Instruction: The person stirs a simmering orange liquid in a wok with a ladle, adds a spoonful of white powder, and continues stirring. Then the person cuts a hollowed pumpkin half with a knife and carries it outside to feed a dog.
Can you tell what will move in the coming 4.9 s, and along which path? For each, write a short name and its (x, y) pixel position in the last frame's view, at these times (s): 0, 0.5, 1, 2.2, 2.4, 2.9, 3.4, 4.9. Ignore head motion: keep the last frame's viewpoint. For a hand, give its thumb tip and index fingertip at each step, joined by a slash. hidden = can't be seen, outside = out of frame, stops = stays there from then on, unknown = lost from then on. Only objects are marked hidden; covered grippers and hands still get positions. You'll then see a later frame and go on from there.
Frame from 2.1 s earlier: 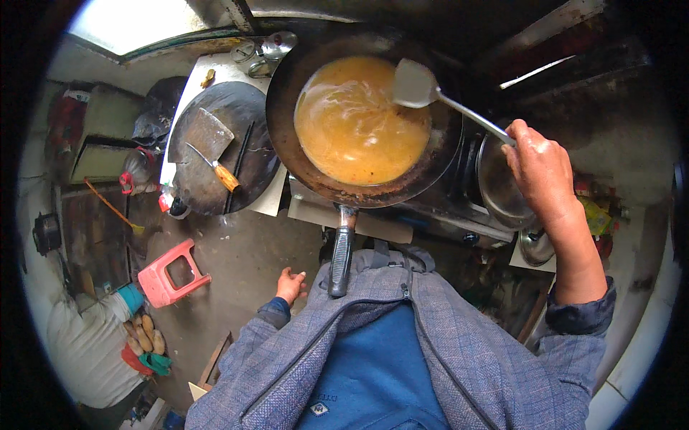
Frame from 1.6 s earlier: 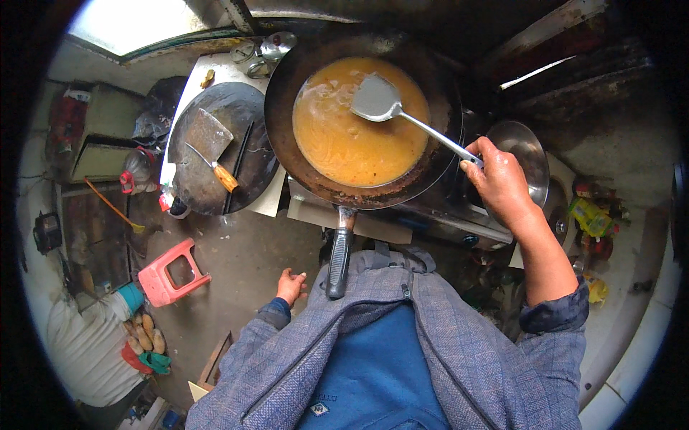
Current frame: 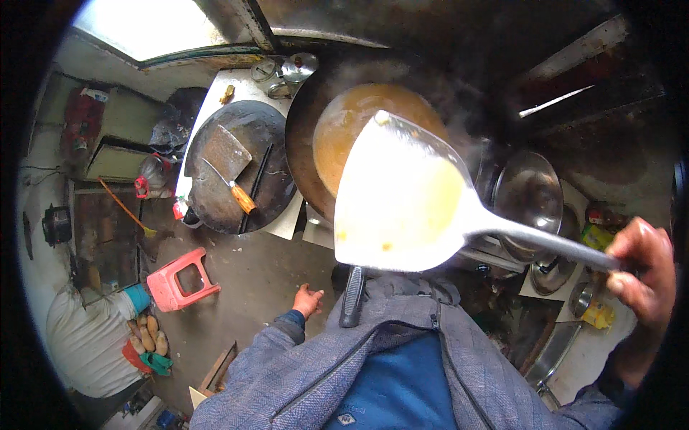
long-handled metal spatula: (479, 220) (499, 225) (519, 230) (494, 175) (497, 175) (413, 139) (398, 144) (414, 161)
black wok with handle: (371, 129) (371, 129) (371, 129) (375, 171) (375, 167) (373, 170) (381, 167) (382, 164)
left hand: (322, 293)/(309, 284) (326, 293)/(312, 285) (322, 297)/(309, 285) (373, 289)/(373, 275) (373, 285)/(364, 259) (368, 287)/(346, 254) (368, 284)/(361, 260) (370, 279)/(366, 261)

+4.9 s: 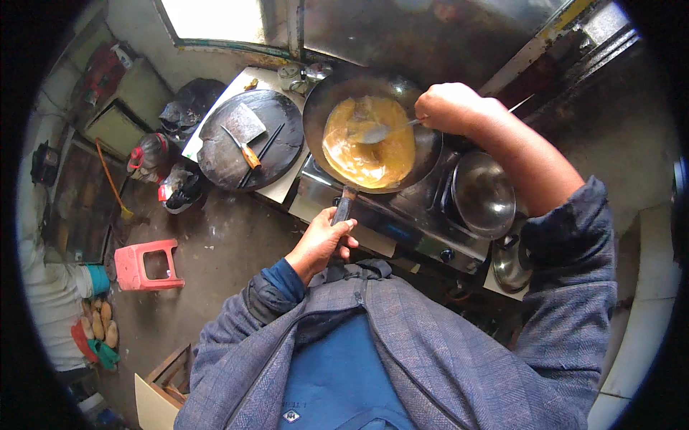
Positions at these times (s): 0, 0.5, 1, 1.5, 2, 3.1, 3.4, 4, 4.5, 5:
long-handled metal spatula: (394, 128) (396, 168) (371, 142) (411, 133) (424, 137) (444, 142) (411, 161) (377, 119) (416, 133) (385, 160)
right hand: (432, 121)/(433, 118) (434, 153)/(434, 156) (392, 148)/(393, 149) (449, 124)/(449, 124) (459, 133)/(456, 133) (480, 119)/(481, 120) (448, 143)/(454, 146) (413, 134)/(412, 135) (453, 117)/(455, 118) (420, 150)/(419, 153)

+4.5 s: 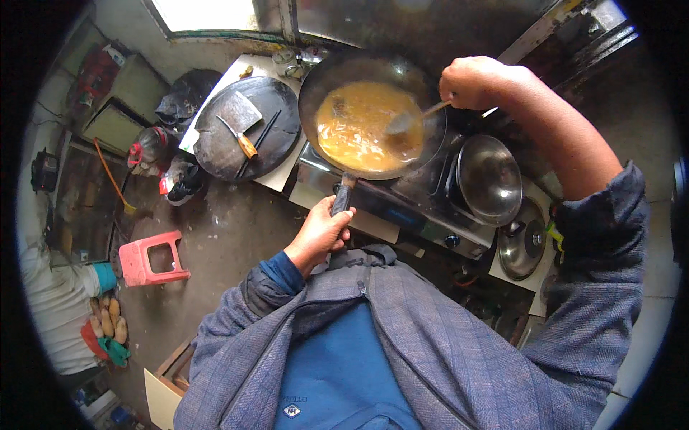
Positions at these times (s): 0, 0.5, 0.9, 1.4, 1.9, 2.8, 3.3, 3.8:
long-handled metal spatula: (418, 116) (386, 146) (389, 111) (399, 100) (410, 151) (390, 104) (407, 154) hidden
right hand: (457, 100)/(458, 100) (423, 134)/(422, 138) (412, 124)/(412, 127) (443, 95)/(441, 96) (449, 128)/(456, 131) (436, 101)/(434, 102) (440, 134)/(444, 141) (405, 128)/(406, 129)

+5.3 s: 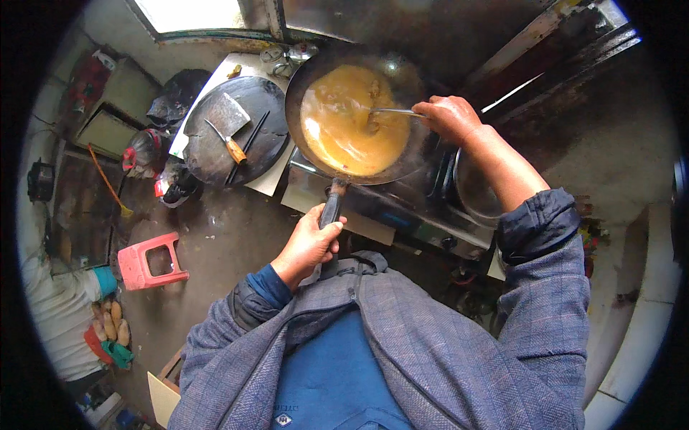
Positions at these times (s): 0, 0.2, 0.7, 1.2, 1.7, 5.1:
long-handled metal spatula: (381, 110) (369, 113) (428, 128) (384, 146) (385, 101) hidden
left hand: (342, 222)/(340, 214) (341, 223)/(340, 216) (342, 222)/(341, 214) (343, 222)/(341, 215) (315, 213)/(317, 208) (289, 271)/(278, 268)
right hand: (428, 120)/(418, 111) (422, 121)/(411, 111) (468, 110)/(472, 110) (414, 137)/(417, 137) (426, 109)/(424, 109) unknown

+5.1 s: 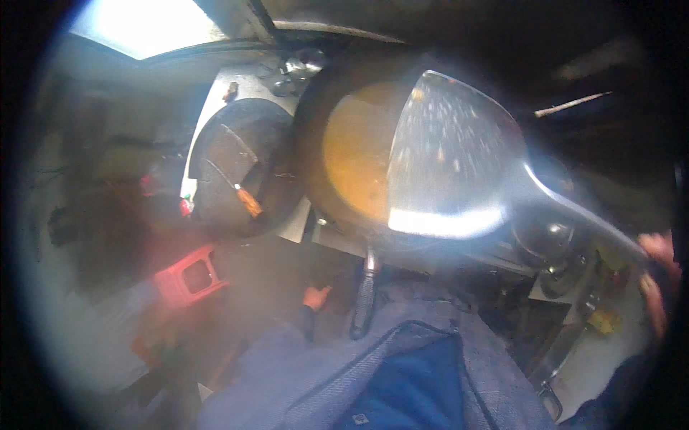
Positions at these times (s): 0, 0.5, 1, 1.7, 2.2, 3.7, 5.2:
long-handled metal spatula: hidden (541, 121) (513, 119) (549, 228) (542, 216) (545, 232) (545, 232)
small glass jar of white powder: (267, 71) (267, 71) (267, 71) (267, 71) (267, 71) (254, 64) (213, 175)
small white spoon: hidden hidden hidden hidden hidden (261, 63) (218, 170)
left hand: (328, 288)/(317, 283) (325, 291)/(313, 284) (313, 295)/(300, 286) (306, 309)/(293, 300) (265, 286)/(253, 275) (272, 76)/(253, 51) (240, 197)/(211, 144)

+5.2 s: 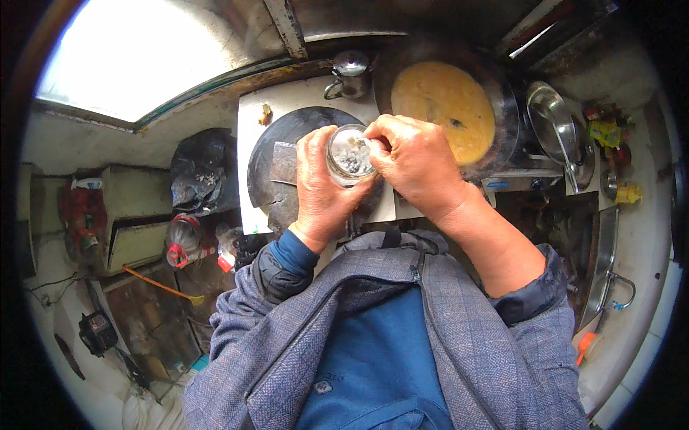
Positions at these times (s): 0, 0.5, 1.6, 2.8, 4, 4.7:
small glass jar of white powder: (351, 154) (360, 153) (370, 135) (352, 128) (291, 82) (347, 81)
small white spoon: (364, 143) (368, 141) (401, 130) (462, 99) hidden hidden
left hand: (371, 172)/(335, 129) (372, 172)/(342, 128) (386, 159)/(354, 114) (369, 150)/(338, 107) (303, 89)/(274, 81) (362, 170)/(327, 139)
right hand: (372, 145)/(374, 138) (377, 140)/(374, 135) (431, 127)/(424, 124) (492, 107)/(487, 102) (529, 299)/(536, 293) (566, 176)/(573, 172)

